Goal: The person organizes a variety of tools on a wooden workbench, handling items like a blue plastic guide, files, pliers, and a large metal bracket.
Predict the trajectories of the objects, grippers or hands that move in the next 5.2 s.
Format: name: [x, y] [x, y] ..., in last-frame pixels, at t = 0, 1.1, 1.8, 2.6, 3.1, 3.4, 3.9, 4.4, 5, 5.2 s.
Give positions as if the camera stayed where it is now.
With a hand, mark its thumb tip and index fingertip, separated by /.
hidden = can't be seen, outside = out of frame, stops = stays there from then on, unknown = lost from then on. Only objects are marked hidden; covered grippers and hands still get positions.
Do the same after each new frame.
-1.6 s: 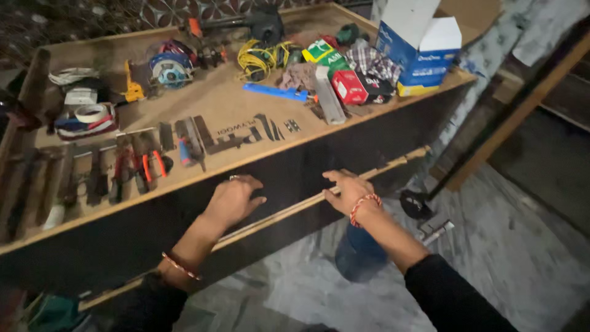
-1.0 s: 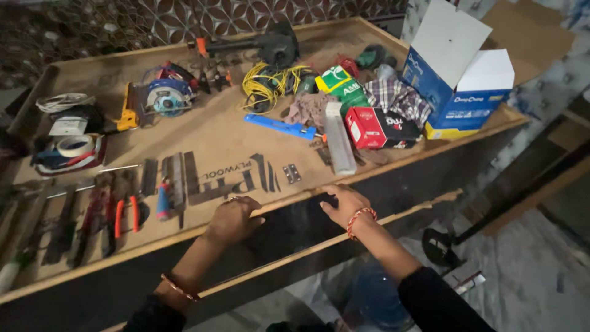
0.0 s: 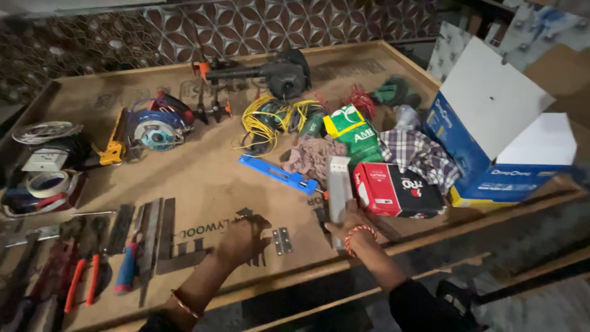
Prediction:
silver aluminium channel bracket: [340, 200] [290, 170] [180, 195] outside hidden hidden hidden hidden hidden hidden
left hand: [269, 241]/[267, 227] [222, 190]/[221, 163] [148, 249]/[122, 182] outside unknown
right hand: [324, 223]/[349, 196] [284, 193]/[284, 188] [236, 200]/[204, 167] outside unknown

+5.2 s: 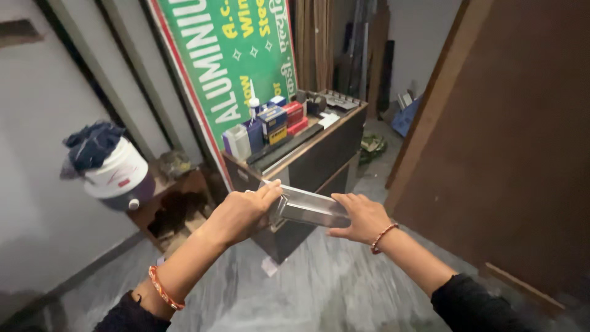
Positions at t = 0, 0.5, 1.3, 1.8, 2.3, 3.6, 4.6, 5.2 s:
silver aluminium channel bracket: [311, 208] [312, 139] [335, 84] [323, 97] [315, 104] [309, 117] [309, 123] [308, 125]
left hand: [269, 218]/[278, 188] [293, 137]/[302, 125] [325, 83]/[331, 57] [292, 94]/[290, 77] [294, 104]/[290, 92] [301, 139]/[289, 134] stops
right hand: [329, 234]/[333, 194] [312, 156]/[315, 132] [333, 101]/[335, 91] [323, 93]/[326, 99] [314, 102]/[319, 107] [311, 109]/[313, 101] [312, 121]/[312, 121] [316, 120]/[312, 116]

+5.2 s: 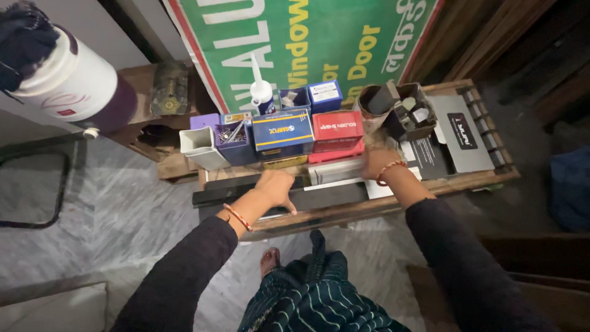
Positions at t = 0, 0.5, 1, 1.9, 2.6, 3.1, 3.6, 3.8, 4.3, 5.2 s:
left hand: [293, 216]/[285, 190] [294, 216]/[286, 190] [294, 218]/[289, 186] [294, 218]/[289, 180] [285, 218]/[277, 181] [211, 237]/[207, 207] outside outside outside outside
right hand: [364, 173]/[368, 154] [367, 171]/[366, 143] [374, 174]/[371, 141] [357, 169]/[346, 162] [335, 168]/[330, 159] [270, 196]/[265, 187] outside outside outside outside

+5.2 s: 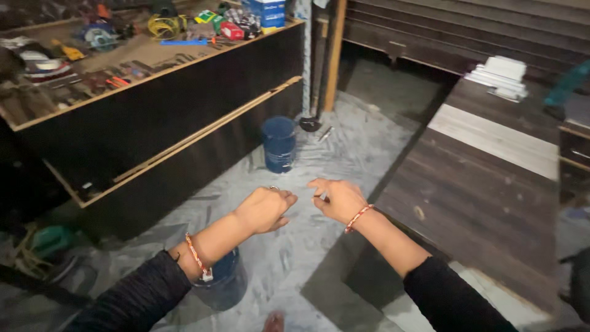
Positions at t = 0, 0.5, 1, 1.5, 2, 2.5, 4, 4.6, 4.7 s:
left hand: [284, 222]/[291, 199] [245, 143]/[248, 124] [237, 105]/[236, 92] [244, 71]/[239, 60] [236, 65]/[231, 54] [207, 47]/[202, 38] [154, 26]/[142, 15] [150, 40]/[140, 32] [151, 38]/[139, 29]
right hand: [314, 201]/[308, 186] [267, 121]/[264, 112] [259, 88]/[257, 83] [261, 56]/[258, 51] [254, 53]/[251, 50] [224, 37]/[222, 34] [165, 22]/[167, 13] [155, 21]/[162, 15] [154, 22]/[154, 15]

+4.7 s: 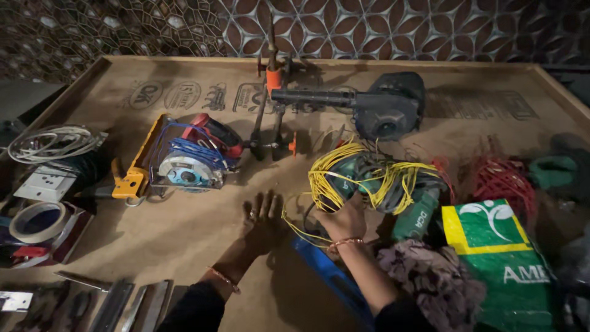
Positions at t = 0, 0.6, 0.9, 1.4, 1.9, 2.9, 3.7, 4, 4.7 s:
green angle grinder wrapped in yellow cord: [339, 179] [328, 175] [332, 175] [338, 169] [304, 161] outside outside outside outside
left hand: [289, 225]/[278, 195] [287, 217]/[276, 192] [305, 189]/[308, 196] [339, 184]/[337, 194] [315, 185]/[316, 174] outside outside outside outside
right hand: [315, 211]/[333, 186] [311, 210]/[345, 178] [315, 209]/[349, 180] [326, 199]/[335, 181] [309, 200]/[315, 181] outside outside outside outside

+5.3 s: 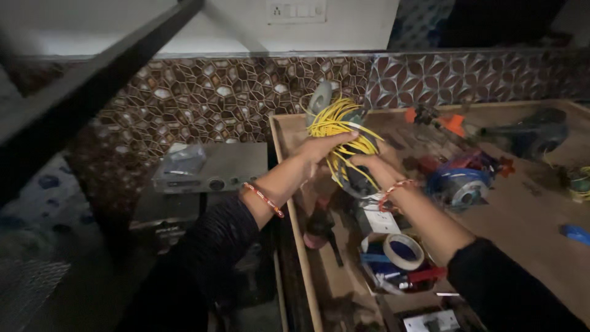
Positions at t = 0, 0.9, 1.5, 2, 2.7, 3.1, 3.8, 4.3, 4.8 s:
green angle grinder wrapped in yellow cord: [338, 136] [310, 153] [310, 162] [314, 154] [335, 174] [335, 174] hidden hidden hidden
left hand: [353, 137]/[351, 141] [315, 158]/[312, 163] [312, 173]/[311, 172] [301, 157]/[290, 154] [472, 289]/[476, 254] outside outside outside outside
right hand: [354, 162]/[353, 142] [314, 166]/[318, 156] [313, 181]/[325, 153] [326, 154]/[339, 132] outside/[577, 224] outside outside outside outside

